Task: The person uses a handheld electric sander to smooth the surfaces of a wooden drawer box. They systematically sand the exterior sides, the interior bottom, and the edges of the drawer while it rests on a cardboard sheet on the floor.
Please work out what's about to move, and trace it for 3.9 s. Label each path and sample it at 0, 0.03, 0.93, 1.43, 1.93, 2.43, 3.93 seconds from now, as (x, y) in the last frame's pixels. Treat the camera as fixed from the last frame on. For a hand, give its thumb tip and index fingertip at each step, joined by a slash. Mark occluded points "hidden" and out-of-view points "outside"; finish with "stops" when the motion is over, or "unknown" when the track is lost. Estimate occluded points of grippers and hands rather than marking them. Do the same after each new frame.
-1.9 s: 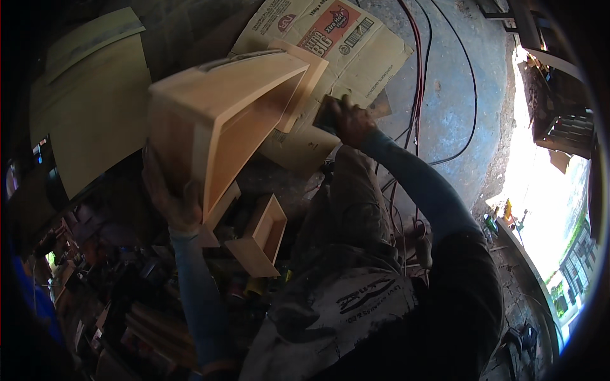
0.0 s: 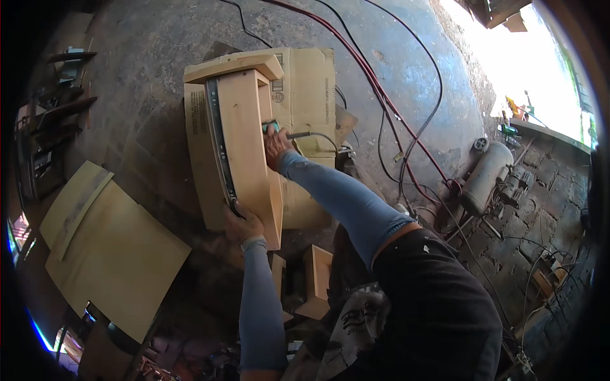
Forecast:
teal corded electric sander: (274, 132) (276, 123) (276, 124) (274, 96) (263, 98) (262, 103) (270, 96)
right hand: (268, 149)/(265, 137) (268, 140)/(266, 127) (265, 139)/(262, 125) (257, 108)/(260, 93) (239, 118)/(236, 99) (235, 118)/(235, 97) (240, 116)/(238, 95)

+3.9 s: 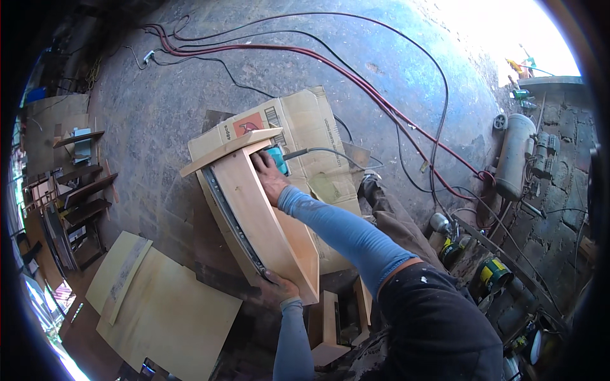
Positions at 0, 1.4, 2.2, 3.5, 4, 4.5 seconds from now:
wooden drawer with metal slide: (259, 215) (256, 214) (253, 217) (272, 202) (270, 202) (269, 209)
teal corded electric sander: (273, 160) (274, 161) (267, 165) (332, 168) (206, 161) (231, 142)
left hand: (267, 269)/(257, 272) (267, 268)/(256, 270) (266, 270)/(256, 273) (283, 252)/(274, 258) (280, 251)/(267, 257) (278, 253)/(270, 257)
right hand: (250, 188)/(241, 169) (252, 186)/(242, 171) (246, 191)/(235, 176) (320, 170)/(309, 144) (197, 168)/(178, 139) (240, 141)/(207, 133)

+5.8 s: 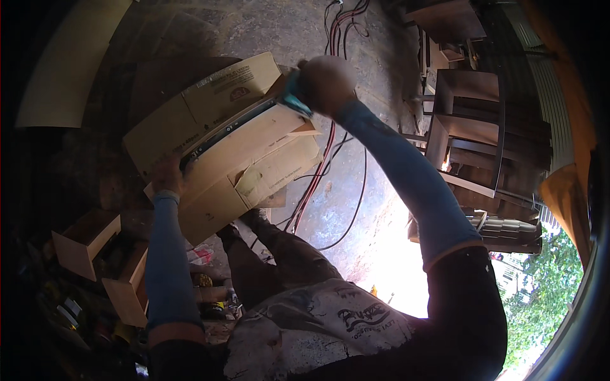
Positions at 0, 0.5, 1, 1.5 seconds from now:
teal corded electric sander: (301, 92) (322, 123) (310, 133) (300, 106)
right hand: (298, 89)/(301, 67) (319, 123)/(337, 98) (301, 133)/(319, 113) (294, 109)/(308, 85)

